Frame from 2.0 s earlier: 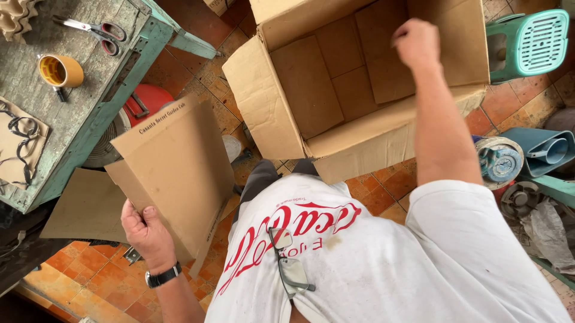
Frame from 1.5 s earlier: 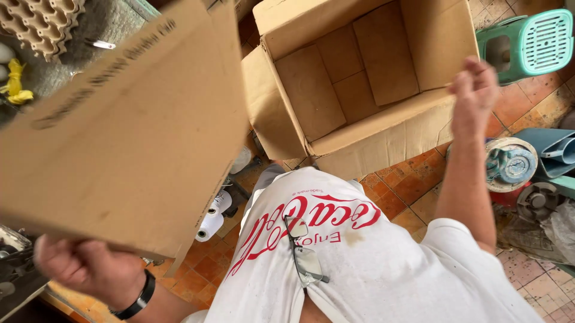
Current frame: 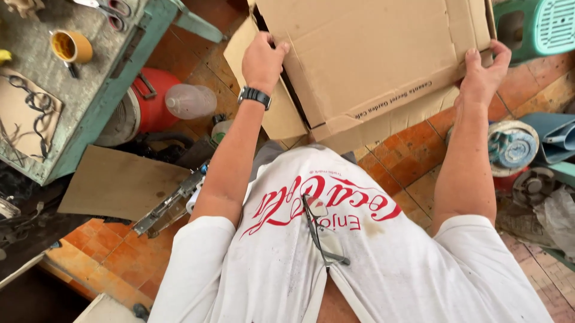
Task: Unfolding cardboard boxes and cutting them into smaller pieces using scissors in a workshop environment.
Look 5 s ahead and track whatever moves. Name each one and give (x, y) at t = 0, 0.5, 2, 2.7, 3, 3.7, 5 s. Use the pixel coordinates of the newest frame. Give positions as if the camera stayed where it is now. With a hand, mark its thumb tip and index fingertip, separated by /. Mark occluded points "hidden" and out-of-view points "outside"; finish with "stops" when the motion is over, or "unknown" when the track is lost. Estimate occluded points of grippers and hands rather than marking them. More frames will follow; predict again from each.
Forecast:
flattened printed cardboard box: (368, 45) (368, 45) (379, 42) (383, 56) (381, 51) (380, 46) (364, 56)
left hand: (284, 46)/(276, 49) (284, 43)/(279, 44) (288, 60)/(285, 70) (289, 61)/(284, 67) (289, 61)/(284, 70) (290, 61)/(285, 70) (285, 63)/(279, 72)
right hand: (475, 51)/(489, 45) (471, 53)/(487, 47) (481, 50)/(497, 39) (483, 52)/(498, 35) (483, 50)/(499, 35) (483, 50)/(504, 34) (415, 94)/(414, 96)

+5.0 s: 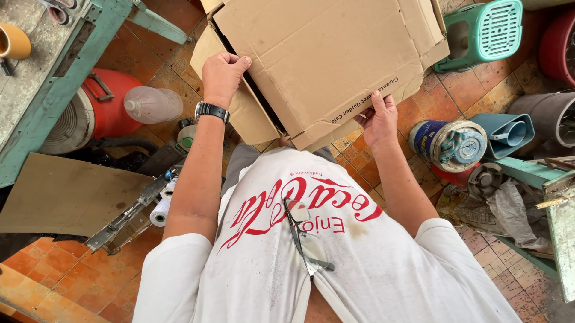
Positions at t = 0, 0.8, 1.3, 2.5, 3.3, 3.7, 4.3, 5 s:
flattened printed cardboard box: (325, 54) (336, 64) (331, 36) (371, 9) (335, 49) (336, 50) (339, 51) (336, 47)
left hand: (248, 60)/(242, 69) (248, 60)/(243, 68) (238, 72)/(233, 80) (204, 127)/(210, 125) (234, 36)/(229, 18) (228, 27)/(229, 15) (225, 19)/(232, 17) (222, 21)/(231, 10)
right hand: (375, 92)/(375, 94) (359, 102)/(363, 102) (384, 63)/(397, 48) (431, 42)/(434, 26) (363, 117)/(369, 113) (363, 113)/(367, 112) (365, 115)/(370, 112) (368, 113)/(373, 109)

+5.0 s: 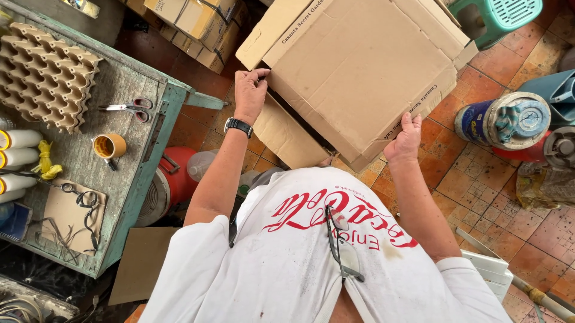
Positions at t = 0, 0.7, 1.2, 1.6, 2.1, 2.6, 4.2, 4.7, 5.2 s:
flattened printed cardboard box: (361, 72) (358, 76) (349, 88) (356, 89) (355, 88) (353, 85) (384, 3) (372, 60) (361, 72)
left hand: (264, 83)/(269, 73) (265, 83)/(269, 76) (264, 83)/(270, 76) (266, 82)/(270, 77) (266, 82)/(270, 76) (265, 81)/(268, 74) (281, 63)/(277, 47) (297, 100)/(296, 98) (287, 101)/(285, 97)

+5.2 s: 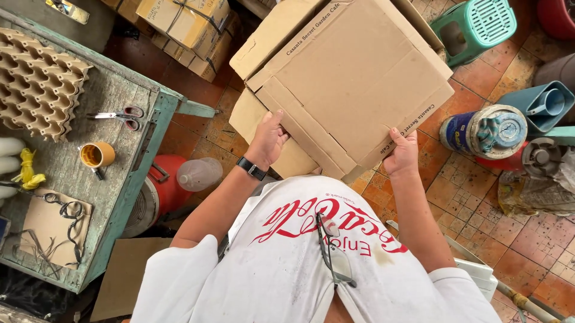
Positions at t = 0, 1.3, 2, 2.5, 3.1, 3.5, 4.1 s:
flattened printed cardboard box: (352, 85) (357, 86) (353, 86) (350, 97) (346, 104) (349, 105) (354, 101)
right hand: (392, 128)/(401, 121) (392, 121)/(404, 113) (387, 122)/(400, 116) (389, 124)/(398, 115) (383, 126)/(408, 119) (384, 124)/(415, 122) (379, 120)/(391, 108)

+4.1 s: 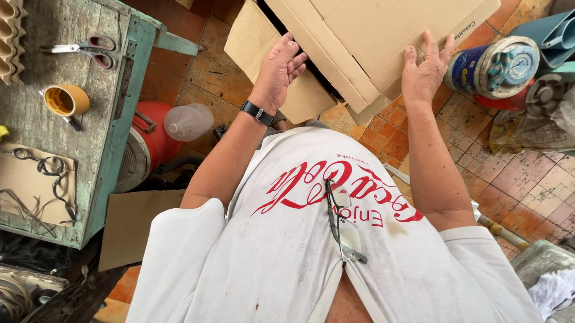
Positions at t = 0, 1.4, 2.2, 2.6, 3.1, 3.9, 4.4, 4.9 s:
flattened printed cardboard box: (382, 22) outside outside outside outside stops
scissors: (85, 48) (85, 48) (85, 48) (85, 48) (72, 48) (206, 55) (408, 78) (407, 124)
left hand: (293, 44)/(287, 35) (326, 91)/(334, 88) (170, 114)/(170, 108) (109, 79)/(97, 66) (77, 32)/(77, 42) (191, 35)/(198, 26) (414, 91)/(419, 79) (394, 97)/(385, 91)
right hand: (408, 48)/(425, 32) (466, 10)/outside (454, 2)/(462, 13) (459, 30)/(484, 31) (435, 134)/(454, 124) (379, 108)/(376, 100) (396, 112)/(421, 87) (391, 140)/(402, 123)

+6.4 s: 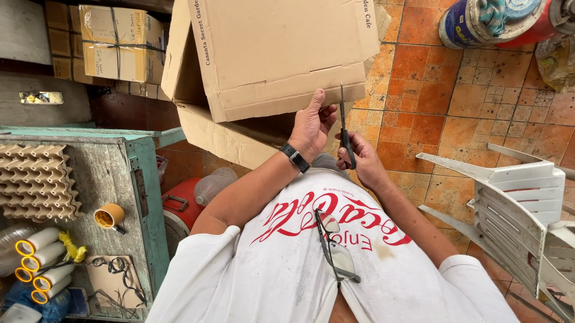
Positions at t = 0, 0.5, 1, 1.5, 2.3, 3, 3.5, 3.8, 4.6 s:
flattened printed cardboard box: (283, 38) (286, 39) (289, 40) (289, 40) (287, 27) (288, 27) (289, 29) (289, 29) (281, 34)
scissors: (344, 130) (345, 122) (345, 124) (344, 114) (341, 110) (345, 100) (344, 90) (341, 93) (340, 87)
left hand: (322, 91)/(325, 101) (324, 96)/(329, 104) (325, 98)/(331, 106) (324, 99)/(329, 108) (321, 96)/(325, 106) (326, 100)/(331, 111) (324, 103)/(329, 114) (321, 103)/(326, 115) (318, 107)/(324, 118)
right hand: (338, 149)/(337, 136) (341, 139)/(338, 131) (336, 140)/(338, 131) (336, 130)/(338, 122) (335, 117)/(344, 115) (338, 109)/(334, 112) (341, 98)/(333, 102) (334, 103)/(330, 104) (337, 90)/(326, 96)

